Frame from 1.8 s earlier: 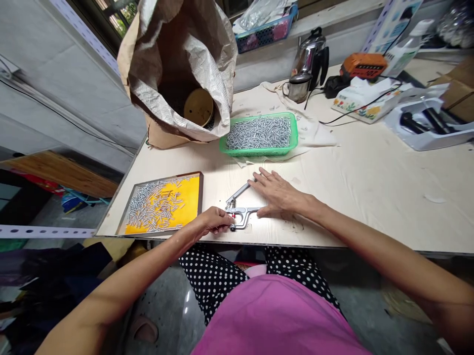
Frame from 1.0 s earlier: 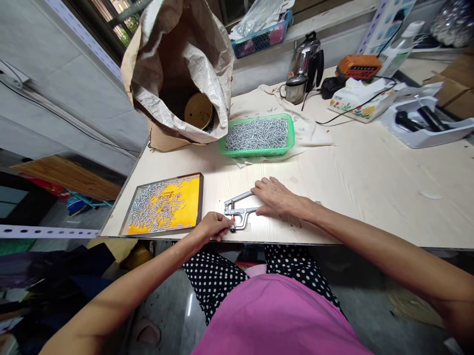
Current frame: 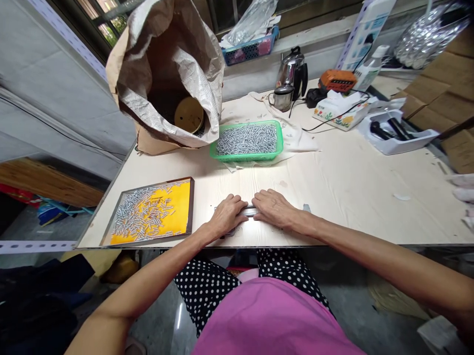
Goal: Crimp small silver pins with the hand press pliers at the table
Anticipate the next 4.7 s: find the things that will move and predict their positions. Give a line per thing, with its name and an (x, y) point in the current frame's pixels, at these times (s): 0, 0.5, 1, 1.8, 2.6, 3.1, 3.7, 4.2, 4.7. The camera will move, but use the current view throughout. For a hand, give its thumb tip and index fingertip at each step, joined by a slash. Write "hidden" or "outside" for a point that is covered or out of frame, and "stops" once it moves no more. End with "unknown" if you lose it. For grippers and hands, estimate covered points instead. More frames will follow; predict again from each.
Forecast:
silver hand press pliers: (249, 211) (247, 207) (225, 218) (216, 234) (226, 223) stops
left hand: (249, 216)/(248, 208) (248, 217)/(247, 203) (264, 243)/(259, 222) (168, 217)/(172, 217) (214, 226)/(214, 230) (220, 233)/(216, 239) (223, 236)/(216, 242) stops
right hand: (254, 215)/(256, 209) (254, 218)/(251, 198) (246, 190)/(247, 189) (206, 218)/(204, 221) (241, 227)/(239, 225) (241, 226)/(241, 224) (245, 232)/(234, 200) (244, 228)/(239, 202) (244, 226)/(244, 208)

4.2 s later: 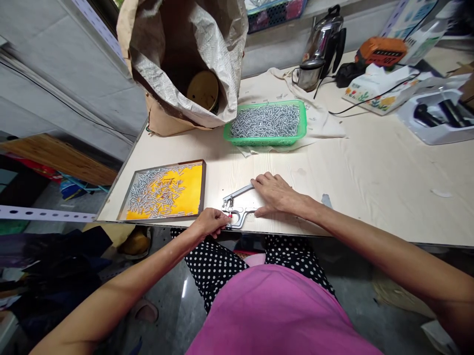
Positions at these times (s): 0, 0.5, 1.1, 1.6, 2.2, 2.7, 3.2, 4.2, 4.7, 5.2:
silver hand press pliers: (238, 209) (239, 208) (253, 204) (257, 207) (250, 199) (230, 200) (234, 198) (233, 203) stops
left hand: (235, 219)/(226, 225) (235, 219)/(226, 225) (251, 213)/(256, 194) (256, 211)/(256, 204) (256, 208)/(253, 192) (268, 223)/(265, 205) (213, 220)/(216, 218) (202, 196)/(204, 198) (228, 210)/(225, 215) (229, 212)/(224, 216)
right hand: (255, 213)/(252, 187) (256, 211)/(257, 193) (262, 218)/(257, 198) (262, 212)/(261, 206) (259, 204)/(254, 191) (253, 174)/(251, 173) (223, 213)/(227, 215) (248, 209)/(247, 206) stops

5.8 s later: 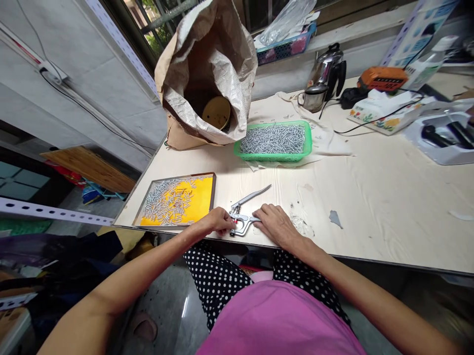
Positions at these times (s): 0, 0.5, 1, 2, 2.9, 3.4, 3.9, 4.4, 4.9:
silver hand press pliers: (243, 216) (243, 220) (243, 220) (258, 213) (236, 217) (238, 212) (233, 217) (240, 219) (242, 218)
left hand: (239, 228)/(230, 229) (240, 233)/(230, 236) (235, 231)/(230, 239) (261, 218)/(256, 214) (278, 245)/(276, 226) (191, 206)/(195, 205) (193, 196)/(195, 199) (231, 221)/(229, 226) (237, 224)/(230, 231)
right hand: (256, 222)/(255, 216) (263, 229)/(256, 193) (264, 226)/(264, 210) (264, 217)/(265, 215) (245, 206)/(241, 205) (221, 224)/(223, 226) (260, 156)/(257, 161) (256, 220)/(256, 221) (257, 220)/(256, 221)

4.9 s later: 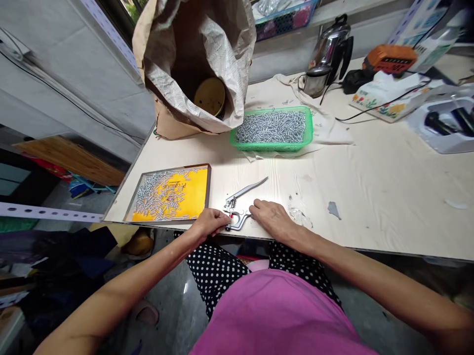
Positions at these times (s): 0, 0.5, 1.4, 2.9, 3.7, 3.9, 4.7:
silver hand press pliers: (239, 212) (240, 212) (239, 213) (241, 212) (261, 208) (261, 204) (236, 210)
left hand: (234, 218)/(227, 226) (236, 221)/(228, 226) (233, 224)/(229, 228) (235, 224)/(227, 232) (263, 215)/(260, 205) (262, 208)/(257, 203) (285, 240)/(282, 219)
right hand: (254, 214)/(254, 214) (257, 213)/(254, 216) (257, 217)/(255, 222) (264, 216)/(256, 195) (269, 210)/(266, 207) (269, 203)/(265, 206) (250, 182)/(247, 181)

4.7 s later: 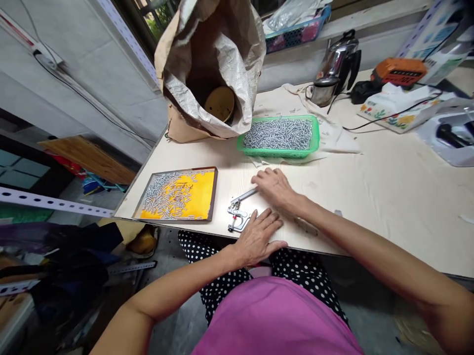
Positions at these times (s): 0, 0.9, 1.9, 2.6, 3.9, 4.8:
silver hand press pliers: (241, 212) (238, 217) (243, 212) (244, 214) (253, 211) (258, 213)
left hand: (288, 245)/(286, 224) (193, 185)/(194, 188) (234, 218)/(232, 223) (237, 223)/(229, 230) (250, 222)/(249, 214) (257, 218)/(255, 216)
right hand: (256, 186)/(252, 185) (267, 144)/(265, 137) (261, 218)/(261, 221) (261, 219)/(261, 220) (262, 219)/(261, 209) (266, 214)/(265, 218)

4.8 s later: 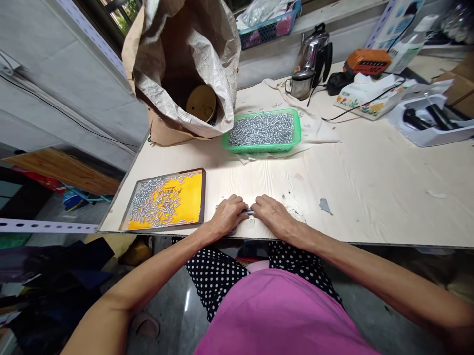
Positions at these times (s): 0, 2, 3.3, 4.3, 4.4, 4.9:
silver hand press pliers: (249, 211) (248, 201) (242, 210) (244, 209) (244, 209) (243, 214)
left hand: (249, 216)/(246, 214) (268, 228)/(278, 226) (228, 217)/(229, 219) (241, 217)/(232, 225) (242, 218)/(230, 226) (246, 226)/(232, 232)
right hand: (257, 211)/(256, 215) (215, 218)/(216, 220) (262, 213)/(263, 214) stops

